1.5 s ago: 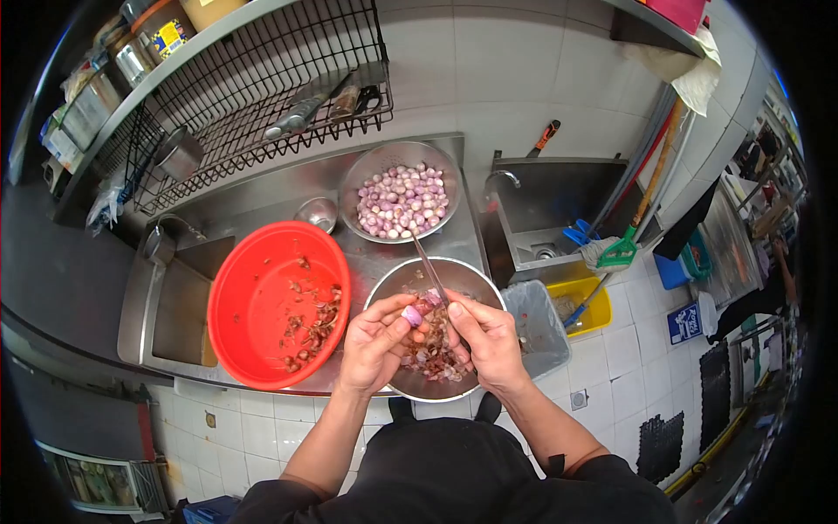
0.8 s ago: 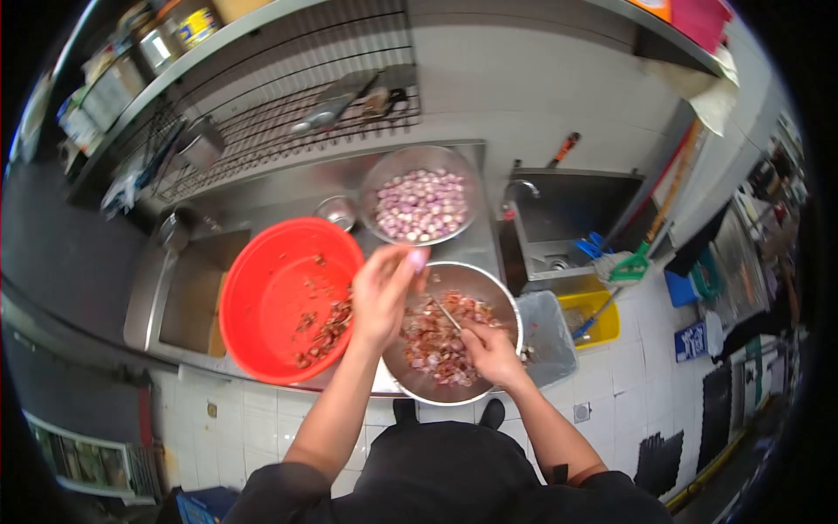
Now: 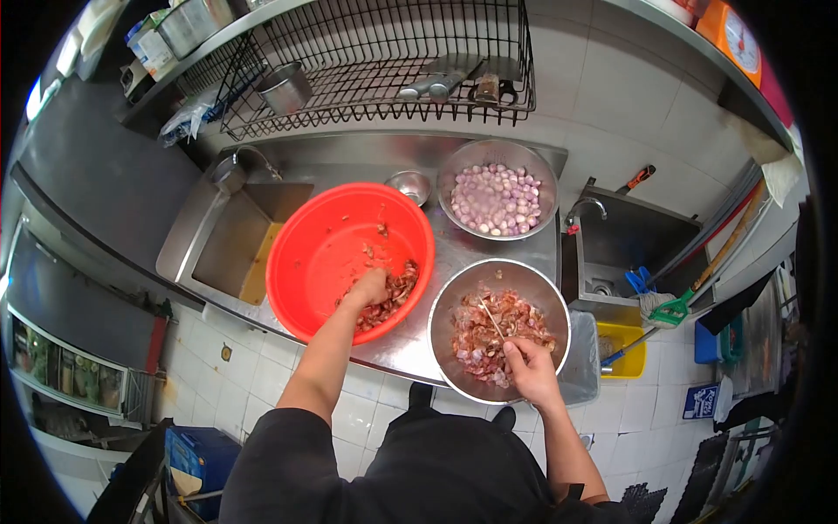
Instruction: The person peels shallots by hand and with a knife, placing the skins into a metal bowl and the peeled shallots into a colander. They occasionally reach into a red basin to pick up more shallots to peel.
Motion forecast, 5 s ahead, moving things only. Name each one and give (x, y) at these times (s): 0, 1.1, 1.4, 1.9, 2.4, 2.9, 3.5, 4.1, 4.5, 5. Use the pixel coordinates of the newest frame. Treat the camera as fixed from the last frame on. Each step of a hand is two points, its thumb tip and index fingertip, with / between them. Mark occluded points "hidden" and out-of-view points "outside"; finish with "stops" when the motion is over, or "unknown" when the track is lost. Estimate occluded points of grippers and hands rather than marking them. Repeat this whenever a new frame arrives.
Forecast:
small paring knife: (498, 329) (511, 321) (523, 315) (540, 303) (545, 302) (537, 315) (552, 301) (524, 300) (523, 307) (545, 295)
shallot: hidden (500, 315) (515, 317) (506, 291) (513, 296) (528, 317) (524, 304) (516, 300) stops
left hand: (386, 288)/(387, 279) (499, 314)/(498, 294) (512, 321)/(514, 302) (490, 283)/(509, 283) (502, 284)/(515, 288) (526, 312)/(519, 302) (510, 296)/(525, 287) (505, 297)/(512, 283) (511, 308)/(514, 286) (503, 294)/(517, 281)
right hand: (507, 342)/(500, 345) (519, 336)/(522, 302) (531, 331)/(527, 301) (551, 314)/(533, 297) (550, 323)/(543, 306) (543, 336)/(548, 303) (563, 317)/(548, 301) (531, 332)/(534, 300) (531, 331)/(532, 302) (553, 316)/(544, 296)

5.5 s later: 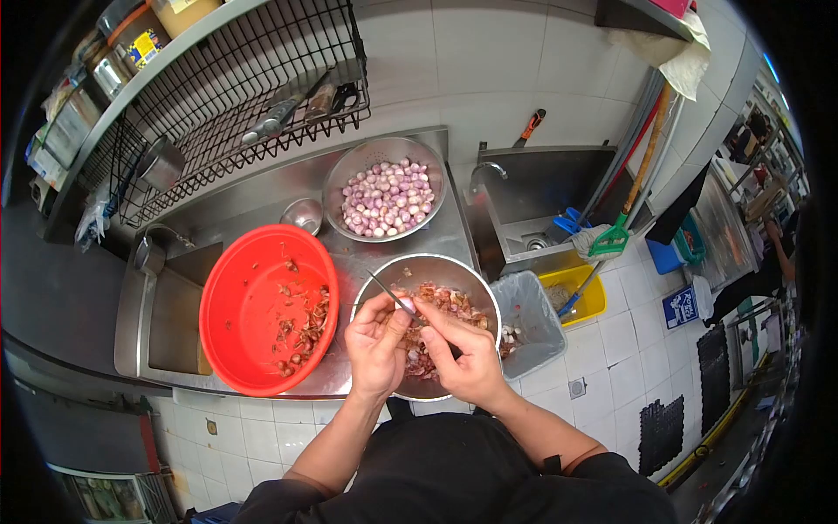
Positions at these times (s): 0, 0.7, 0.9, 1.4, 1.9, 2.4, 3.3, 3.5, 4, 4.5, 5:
small paring knife: (409, 310) (437, 290) (427, 308) (415, 320) (408, 335) (417, 316) (427, 307) (406, 335) (415, 323) (443, 308) (459, 328)
shallot: (406, 307) (409, 314) (406, 318) (408, 326) (405, 327) (408, 319) (397, 322) (403, 326) (400, 326) (419, 325) hidden
left hand: (401, 311)/(397, 289) (406, 319)/(409, 292) (407, 327)/(400, 298) (409, 336)/(402, 310) (408, 335)/(402, 314) (402, 328)/(402, 303) (392, 324)/(399, 301) (400, 330)/(399, 305) (394, 330)/(394, 305) (416, 327)/(417, 307) (364, 206)/(369, 217)
right hand: (426, 330)/(421, 298) (446, 317)/(439, 297) (444, 333)/(438, 298) (434, 342)/(421, 314) (428, 349)/(417, 316) (437, 343)/(423, 315) (441, 333)/(434, 304) (427, 354)/(417, 316) (437, 344)/(423, 314) (459, 331)/(447, 307) (476, 340)/(471, 343)

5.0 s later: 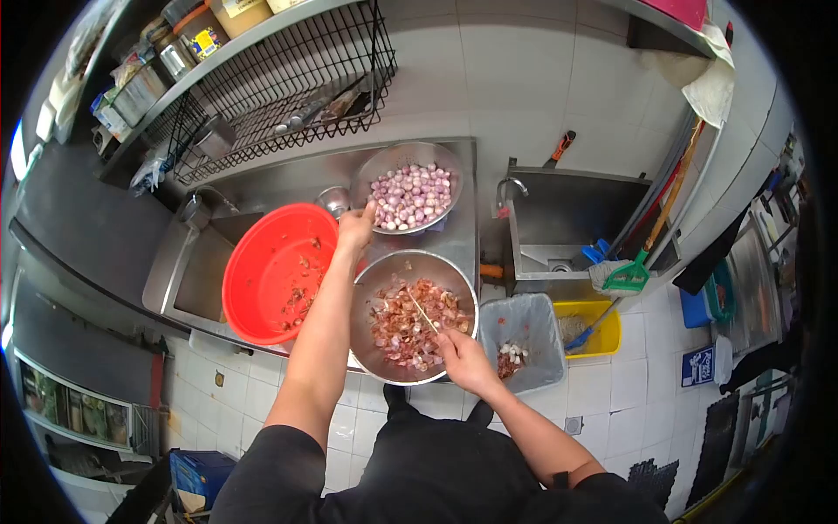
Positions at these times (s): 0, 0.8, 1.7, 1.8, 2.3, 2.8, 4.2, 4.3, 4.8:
small paring knife: (428, 321) (390, 310) (395, 295) (395, 299) (360, 300) (353, 287) (360, 276) (356, 276) (375, 283)
small shallot: hidden (384, 308) (357, 293) (355, 290) (360, 298) (357, 292) (355, 285) (355, 287) (346, 285)
left hand: (372, 198)/(377, 208) (383, 307)/(380, 296) (346, 292)/(354, 280) (347, 292)/(353, 283) (353, 295)/(355, 287) (351, 296)/(350, 281) (348, 289)/(351, 273) (348, 288)/(352, 273) (337, 287)/(344, 272)
right hand: (440, 335)/(438, 338) (397, 329)/(401, 295) (394, 306)/(400, 300) (394, 311)/(399, 303) (366, 320)/(379, 296) (357, 306)/(362, 288) (365, 289)/(365, 277) (359, 293)/(361, 281) (379, 308)/(391, 286)

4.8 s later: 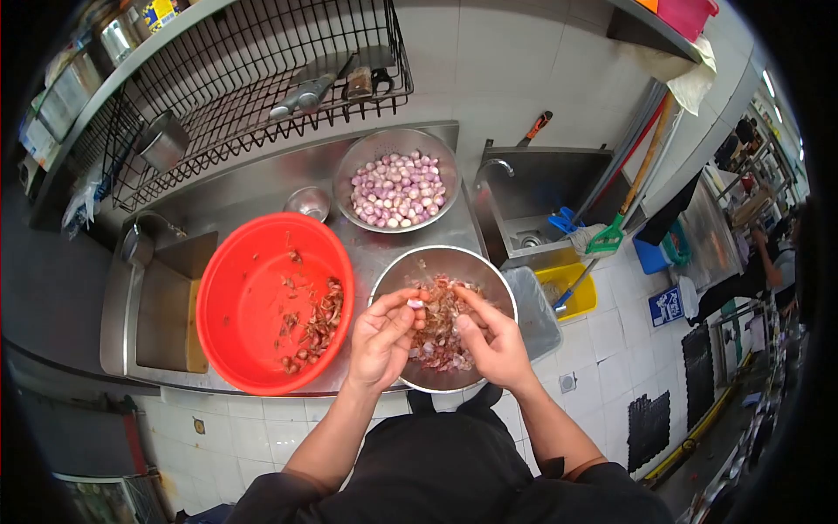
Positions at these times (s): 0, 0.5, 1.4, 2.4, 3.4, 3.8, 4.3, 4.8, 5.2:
small paring knife: (443, 292) (419, 319) (442, 300) (493, 296) (420, 326) (425, 320) (455, 304) (457, 283) (459, 295)
shallot: hidden hidden hidden hidden (313, 320) (421, 313) (455, 308) (441, 300) (426, 305)
left hand: (405, 308)/(409, 288) (415, 316)/(412, 298) (416, 313)/(418, 288) (369, 211)/(346, 200) (318, 332)/(309, 320) (423, 325)/(410, 297) (453, 318)/(445, 301) (438, 307)/(433, 278) (426, 314)/(423, 287)
right hand: (461, 320)/(458, 292) (438, 337)/(427, 304) (455, 318)/(442, 301) (504, 305)/(495, 315) (418, 335)/(409, 311) (448, 331)/(432, 299) (472, 318)/(465, 292) (473, 300)/(459, 286) (477, 314)/(468, 289)

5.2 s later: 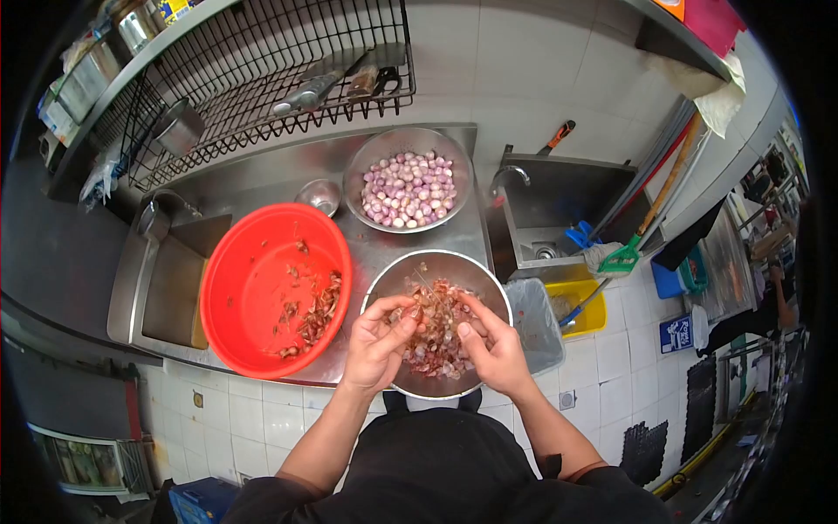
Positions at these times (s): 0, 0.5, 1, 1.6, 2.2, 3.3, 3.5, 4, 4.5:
small paring knife: (446, 305) (421, 317) (425, 300) (423, 323) (430, 296) (419, 314) (425, 314) (433, 299) (432, 314)
right hand: (462, 327)/(458, 299) (436, 336)/(433, 301) (440, 317)/(427, 302) (438, 342)/(435, 303) (447, 318)/(435, 299) (435, 336)/(430, 304) (441, 334)/(432, 303) (449, 324)/(440, 301) (444, 334)/(431, 310)

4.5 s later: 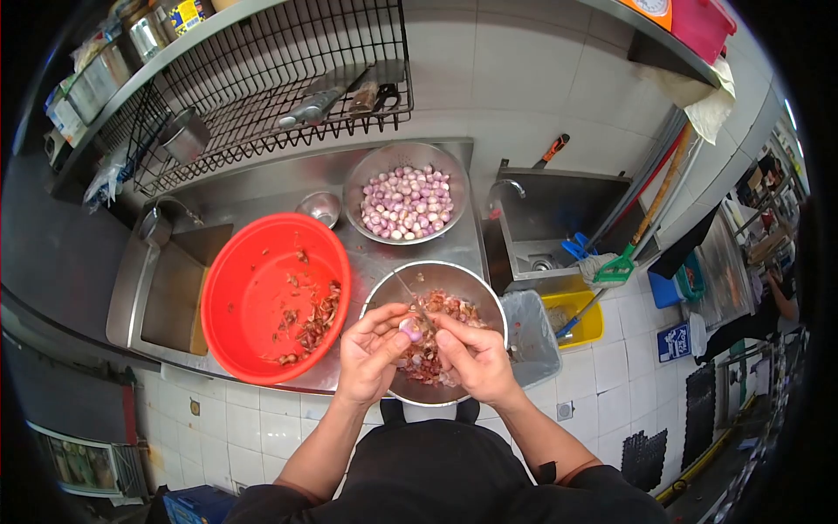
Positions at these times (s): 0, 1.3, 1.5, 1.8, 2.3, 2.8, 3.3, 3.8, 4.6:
small paring knife: (427, 318) (430, 305) (431, 318) (410, 343) (425, 334) (429, 336) (421, 325) (416, 336) (448, 311)
left hand: (403, 334)/(403, 303) (394, 335)/(402, 316) (394, 335)/(395, 314) (400, 338)/(394, 319) (400, 339)/(397, 312) (408, 344)/(401, 320) (412, 341)/(405, 321) (407, 336)/(399, 313) (360, 233)/(349, 215)
right hand: (439, 337)/(427, 314) (441, 332)/(433, 313) (442, 346)/(438, 316) (424, 359)/(419, 326) (437, 354)/(431, 321) (439, 355)/(430, 321) (433, 344)/(427, 315) (430, 354)/(426, 315) (455, 321)/(448, 302)

